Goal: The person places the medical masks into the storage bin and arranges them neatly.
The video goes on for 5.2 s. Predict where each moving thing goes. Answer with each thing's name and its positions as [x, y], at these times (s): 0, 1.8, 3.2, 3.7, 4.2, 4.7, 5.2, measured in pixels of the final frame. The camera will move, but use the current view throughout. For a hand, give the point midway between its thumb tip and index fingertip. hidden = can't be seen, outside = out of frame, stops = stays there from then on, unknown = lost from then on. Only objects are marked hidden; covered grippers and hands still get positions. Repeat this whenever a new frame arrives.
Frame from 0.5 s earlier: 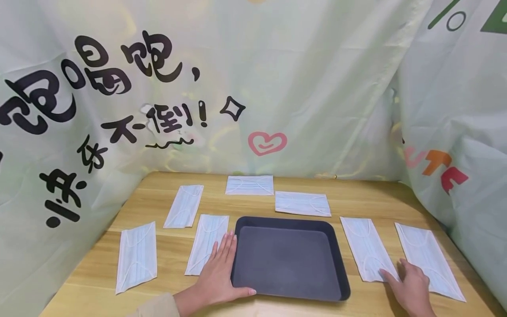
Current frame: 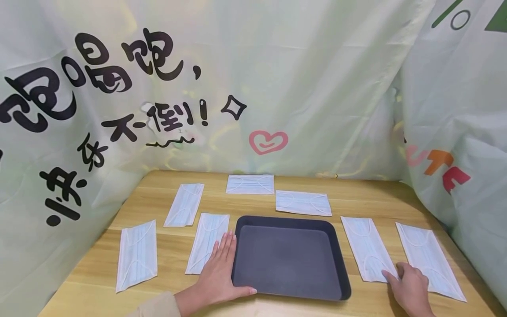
light blue medical mask: [368, 249] [371, 252] [377, 226] [364, 221] [331, 231] [309, 237] [295, 248]
right hand: [400, 270] [399, 274] [416, 234] [402, 223] [365, 224] [336, 224] [320, 234]

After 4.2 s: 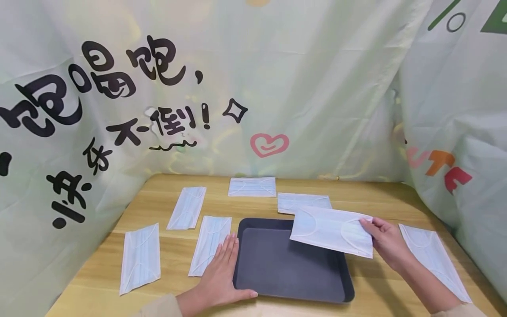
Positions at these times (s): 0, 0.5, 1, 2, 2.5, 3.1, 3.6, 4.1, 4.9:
light blue medical mask: [332, 232] [310, 238] [297, 249] [287, 257] stops
right hand: [367, 225] [338, 226] [322, 236] [318, 248] [322, 242] [320, 232] [325, 210] [332, 198] [336, 199]

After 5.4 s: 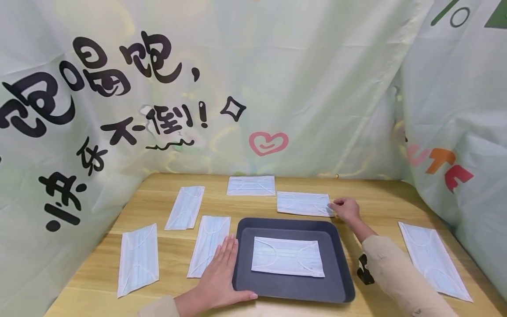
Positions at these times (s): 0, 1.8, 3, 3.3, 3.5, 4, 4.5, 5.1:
light blue medical mask: [305, 204] hidden [314, 202] [316, 202] [316, 201] [316, 204] [311, 212] [305, 228]

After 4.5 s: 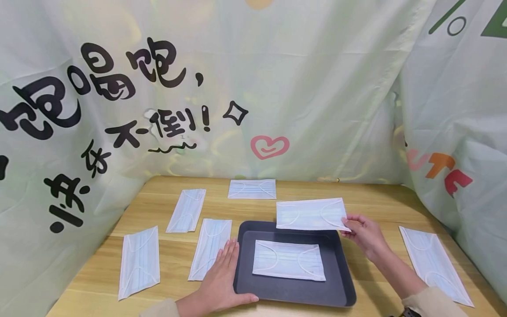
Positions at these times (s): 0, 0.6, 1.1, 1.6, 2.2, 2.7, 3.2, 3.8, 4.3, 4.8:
light blue medical mask: [312, 215] [306, 230] [295, 244] [290, 247] [288, 254] [288, 259] stops
right hand: [347, 220] [343, 235] [334, 247] [327, 254] [324, 259] [325, 265] [330, 270] [348, 252] [376, 244] [408, 243]

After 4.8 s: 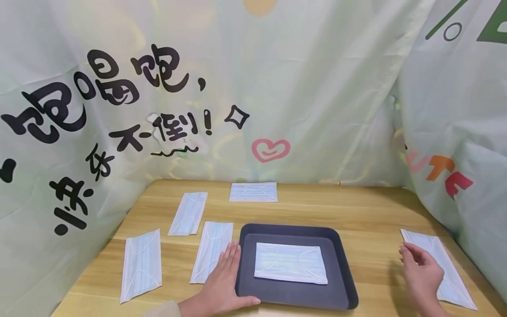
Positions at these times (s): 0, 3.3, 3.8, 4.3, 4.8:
light blue medical mask: [440, 263] hidden hidden [425, 257] [424, 250]

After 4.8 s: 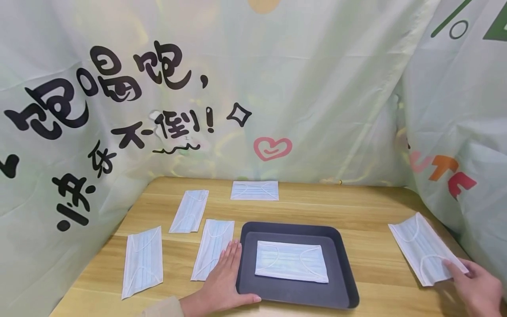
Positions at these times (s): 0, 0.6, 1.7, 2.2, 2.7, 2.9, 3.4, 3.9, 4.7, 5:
light blue medical mask: [425, 250] [423, 244] [407, 231] [386, 230] [357, 232] [347, 236] [328, 241] [311, 247] [293, 254] [293, 257]
right hand: [461, 264] [460, 250] [449, 229] [426, 224] [389, 223] [376, 226] [354, 231] [333, 237] [317, 245] [315, 246]

